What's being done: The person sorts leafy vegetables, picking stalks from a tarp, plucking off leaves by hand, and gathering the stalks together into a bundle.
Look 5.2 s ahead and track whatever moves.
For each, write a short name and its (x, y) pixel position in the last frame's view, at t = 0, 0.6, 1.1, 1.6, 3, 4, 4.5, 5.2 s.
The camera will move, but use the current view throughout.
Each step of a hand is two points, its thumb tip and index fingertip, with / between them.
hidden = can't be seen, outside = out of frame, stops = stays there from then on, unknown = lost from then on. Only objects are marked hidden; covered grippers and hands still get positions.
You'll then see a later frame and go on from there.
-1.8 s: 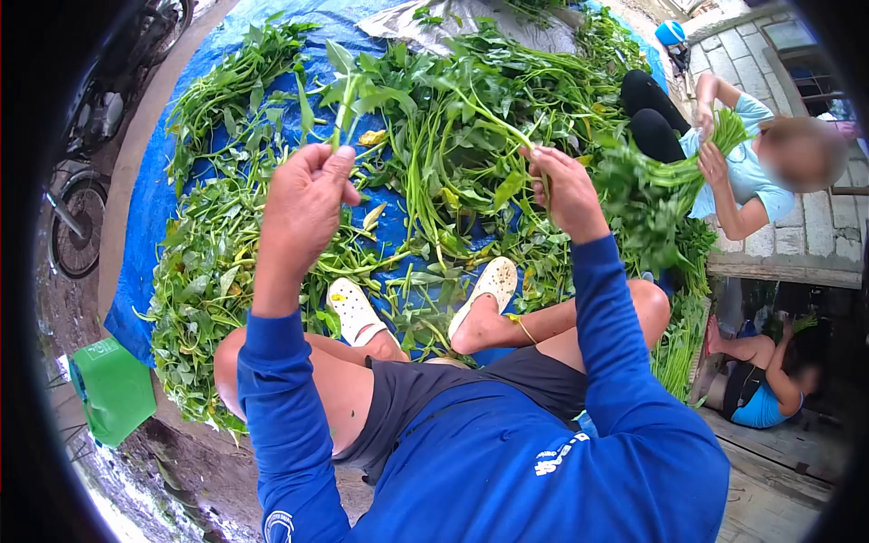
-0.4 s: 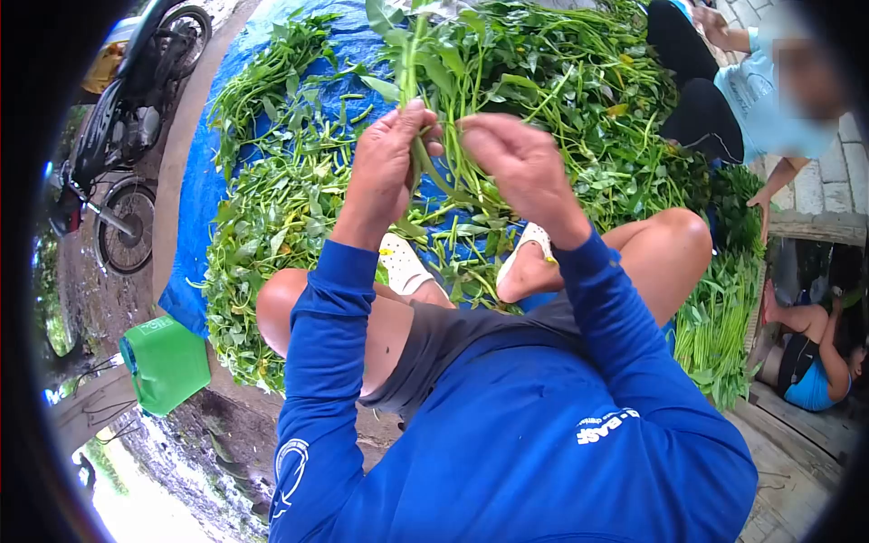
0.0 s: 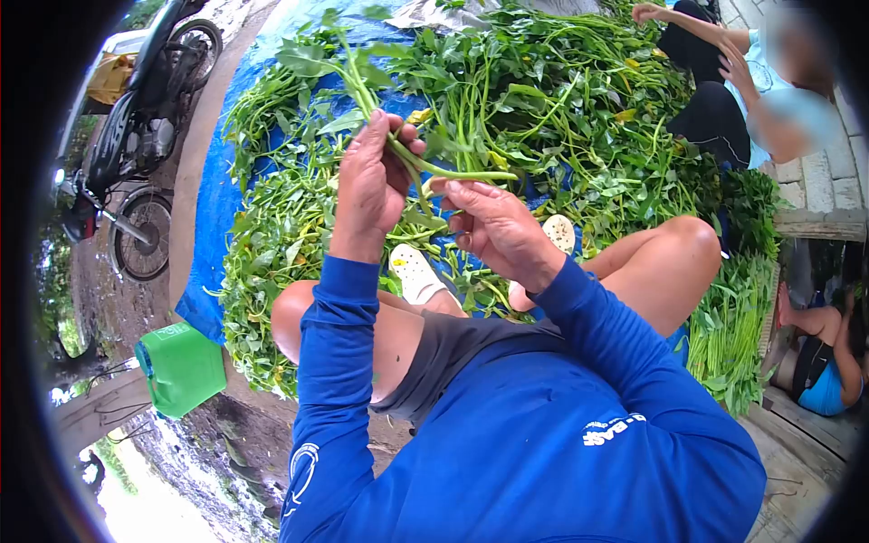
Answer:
bundle of leafy green stalks: (373, 111) (351, 106) (350, 90) (340, 91) (393, 123) (303, 126) (311, 107) (311, 110)
curved leafy green stalk: (403, 152) (379, 146) (363, 136) (356, 143) hidden hidden hidden hidden
leafy green stalk: hidden hidden (485, 123) (493, 94) (403, 151) hidden hidden hidden
long leafy green stalk: hidden hidden hidden hidden hidden hidden (476, 132) (503, 114)
left hand: (373, 115)/(392, 123) (352, 113)/(374, 120) (345, 101)/(365, 111) (342, 103)/(358, 113) (393, 133)/(408, 143) (306, 117)/(316, 130) (319, 103)/(326, 116) (324, 112)/(331, 128)
right hand: (457, 190)/(437, 187) (453, 210)/(456, 220) (488, 136)/(489, 135) (498, 104)/(493, 101) (423, 194)/(419, 173) (461, 192)/(462, 190) (475, 142)/(479, 145) (514, 134)/(509, 131)

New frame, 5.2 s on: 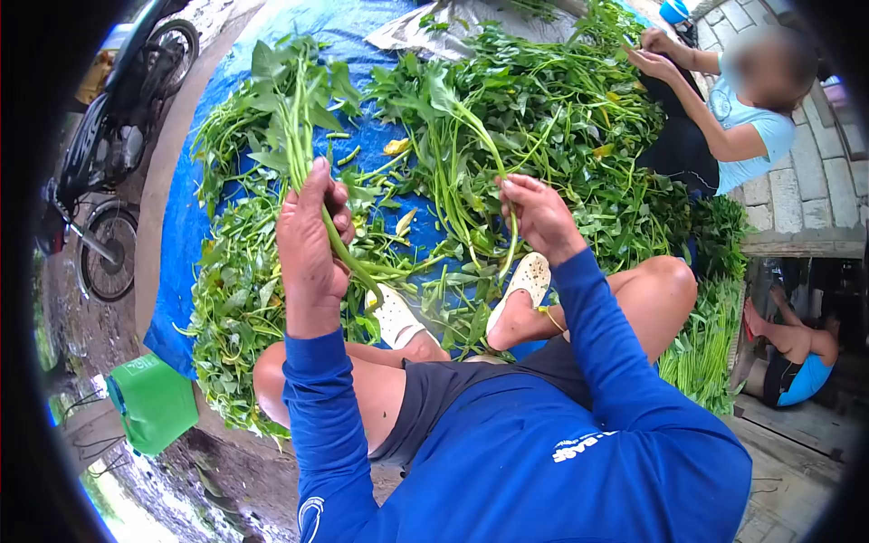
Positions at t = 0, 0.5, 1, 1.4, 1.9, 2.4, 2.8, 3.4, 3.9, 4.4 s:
bundle of leafy green stalks: (303, 160) (320, 182) (341, 179) (399, 186) (407, 181) (420, 189) (431, 203) (320, 188) (271, 195) (279, 187)
long leafy green stalk: (498, 163) (500, 213) (508, 178) (434, 244) hidden hidden hidden hidden hidden hidden
left hand: (317, 164)/(325, 183) (340, 187)/(344, 208) (365, 191)/(372, 220) (415, 205)/(429, 211) (430, 214)/(435, 219) (443, 225)/(443, 229) (452, 226)/(456, 237) (323, 184)/(346, 197) (276, 170)/(290, 186) (282, 164)/(299, 181)
right hand: (509, 186)/(502, 181) (519, 245)/(512, 237) (529, 241)/(526, 224) (459, 281)/(448, 265) (457, 194)/(443, 180) (459, 207)/(462, 200) (452, 178)/(451, 185) (466, 292)/(456, 294) (449, 286)/(449, 282) (469, 211)/(472, 211)

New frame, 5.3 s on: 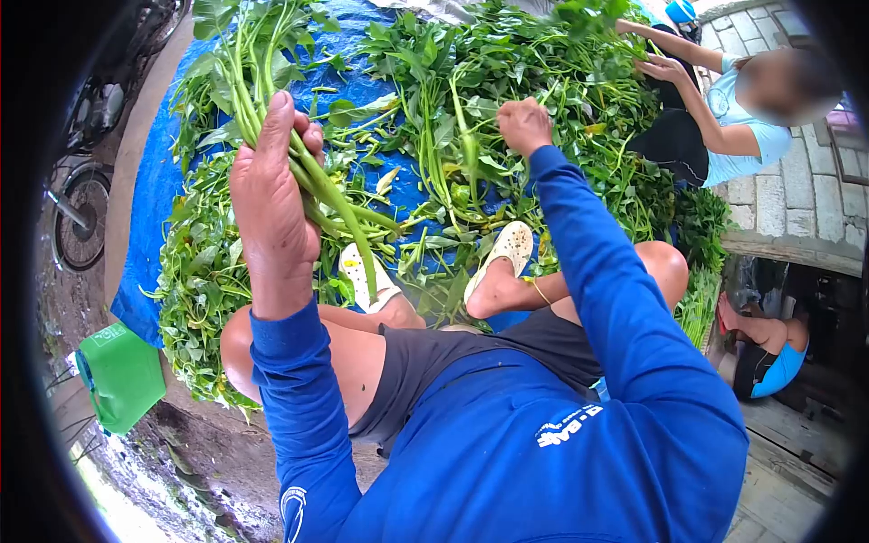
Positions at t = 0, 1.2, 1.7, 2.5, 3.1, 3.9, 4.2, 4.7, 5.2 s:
bundle of leafy green stalks: (265, 122) (297, 94) (354, 99) (380, 134) (314, 138) (400, 125) (373, 130) (317, 116) (259, 131)
green stalk with a yellow leaf: (468, 143) (489, 135) (553, 141) (431, 207) (384, 211) (438, 163) (464, 142) hidden hidden
pale pointed leaf: hidden hidden hidden hidden hidden hidden (451, 110) (378, 230) (403, 225)
left hand: (280, 100)/(295, 121) (317, 90)/(324, 112) (376, 111)/(385, 132) (407, 136)/(417, 157) (328, 117)/(341, 134) (414, 151)/(414, 170) (392, 138)/(395, 162) (325, 111)/(346, 126) (270, 111)/(286, 127)
right hand: (506, 116)/(512, 109) (493, 142)/(487, 139) (560, 167)/(552, 154) (474, 211)/(462, 202) (561, 228)/(560, 215) (455, 167)/(459, 156) (488, 146)/(481, 150) (438, 279)/(419, 273) (441, 277)/(438, 267)

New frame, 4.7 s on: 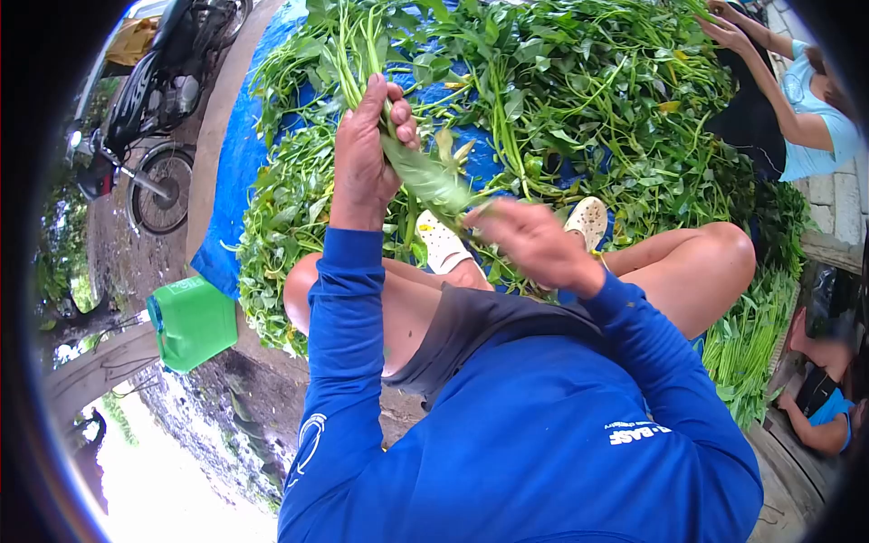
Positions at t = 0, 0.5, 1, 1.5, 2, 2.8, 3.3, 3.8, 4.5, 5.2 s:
bundle of leafy green stalks: (367, 84) (321, 99) (325, 93) (330, 89) (372, 83) (395, 103) (336, 100) (344, 84) (348, 87) (424, 87)
slender leafy green stalk: hidden hidden (503, 120) (528, 105) (539, 60) (410, 96) hidden hidden hidden hidden
leafy green stalk: hidden hidden hidden hidden hidden hidden hidden (503, 111) (523, 76) (461, 100)
pale pointed leaf: (428, 179) (460, 182) hidden hidden hidden hidden hidden hidden hidden hidden
left hand: (373, 79)/(393, 90) (329, 84)/(344, 95) (327, 72)/(346, 87) (339, 67)/(357, 84) (408, 89)/(416, 109) (417, 102)/(439, 110) (357, 80)/(366, 84) (366, 76)/(378, 82) (380, 79)/(386, 89) (458, 114)/(467, 109)
right hand: (482, 226)/(467, 221) (495, 232)/(493, 222) (509, 143)/(513, 142) (541, 119)/(538, 108) (555, 128)/(549, 104) (488, 181)/(487, 151) (505, 244)/(501, 233) (500, 134)/(509, 133) (546, 109)/(538, 101) (485, 144)/(480, 124)

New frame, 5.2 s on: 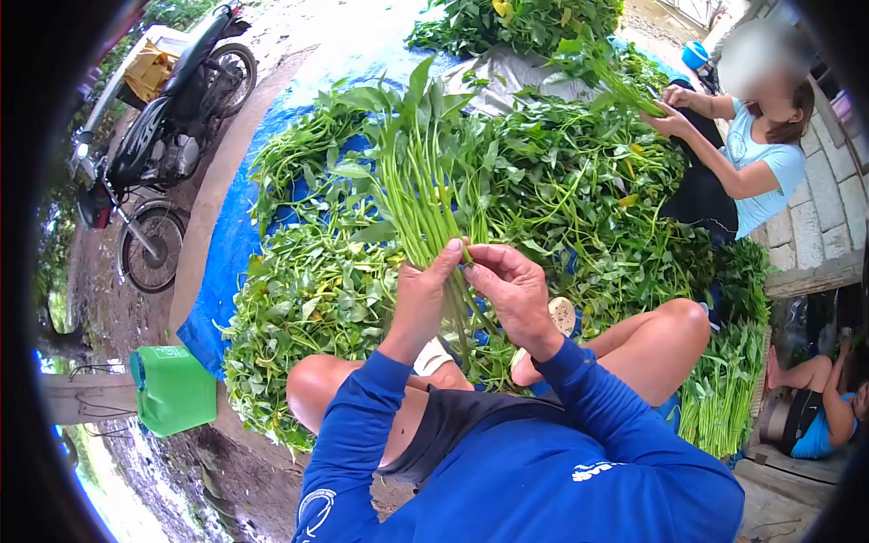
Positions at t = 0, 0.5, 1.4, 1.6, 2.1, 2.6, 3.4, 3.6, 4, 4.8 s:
bundle of leafy green stalks: (425, 217) (368, 221) (353, 204) (372, 208) (439, 210) (433, 212) (412, 218) (427, 222) (434, 224) (396, 212)
curved leafy green stalk: hidden hidden (488, 213) (514, 210) (480, 231) hidden hidden hidden hidden hidden
small green leaf: hidden hidden hidden hidden hidden hidden (496, 293) (494, 250) (537, 213) hidden
left hand: (452, 243)/(458, 237) (391, 217)/(397, 226) (384, 207)/(384, 208) (404, 215)/(404, 216) (467, 228)/(464, 223) (462, 238)/(462, 226) (428, 234)/(440, 239) (427, 237)/(443, 247) (425, 238)/(446, 254) (400, 216)/(418, 224)
right hand: (473, 268)/(469, 251) (494, 248)/(493, 247) (488, 222)/(484, 226) (517, 227)/(512, 221) (487, 259)/(483, 243) (474, 227)/(468, 218) (488, 315)/(486, 306) (496, 262)/(498, 254) (524, 230)/(517, 224) (499, 346)/(494, 336)

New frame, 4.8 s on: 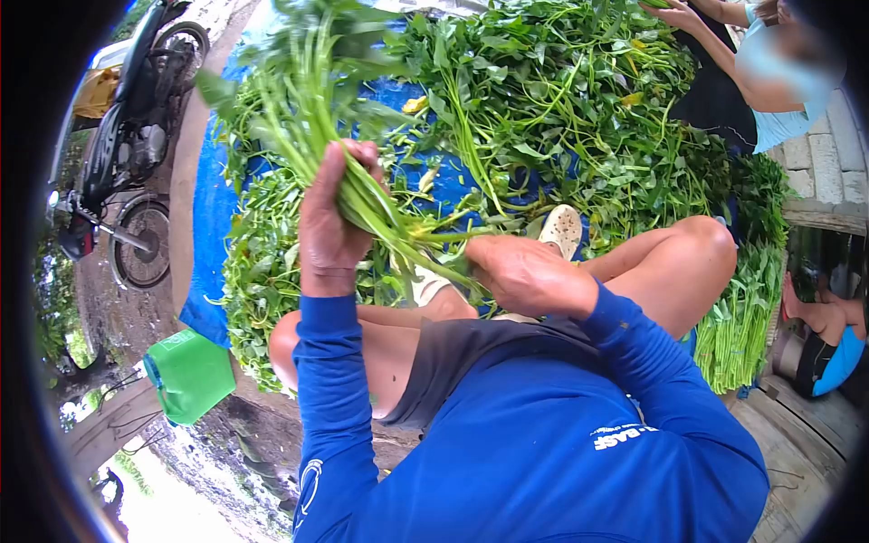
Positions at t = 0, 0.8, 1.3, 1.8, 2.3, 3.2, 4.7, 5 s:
bundle of leafy green stalks: (323, 143) (290, 136) (308, 140) (377, 151) (337, 164) (274, 168) (304, 154) (380, 158)
long leafy green stalk: hidden (464, 119) (493, 94) (422, 153) hidden hidden hidden hidden
straight leafy green stalk: hidden hidden hidden hidden hidden hidden (463, 65) (422, 161)
left hand: (329, 147)/(355, 149) (316, 137)/(322, 139) (352, 145)/(355, 142) (411, 171)/(409, 160) (365, 166)/(377, 166) (290, 165)/(302, 167) (357, 161)/(348, 157) (417, 180)/(418, 172)
right hand: (486, 278)/(480, 266) (465, 131)/(464, 132) (503, 118)/(500, 119) (427, 170)/(420, 151) (404, 179)/(388, 166) (450, 239)/(450, 228) (494, 152)/(494, 125) (441, 208)/(432, 193)

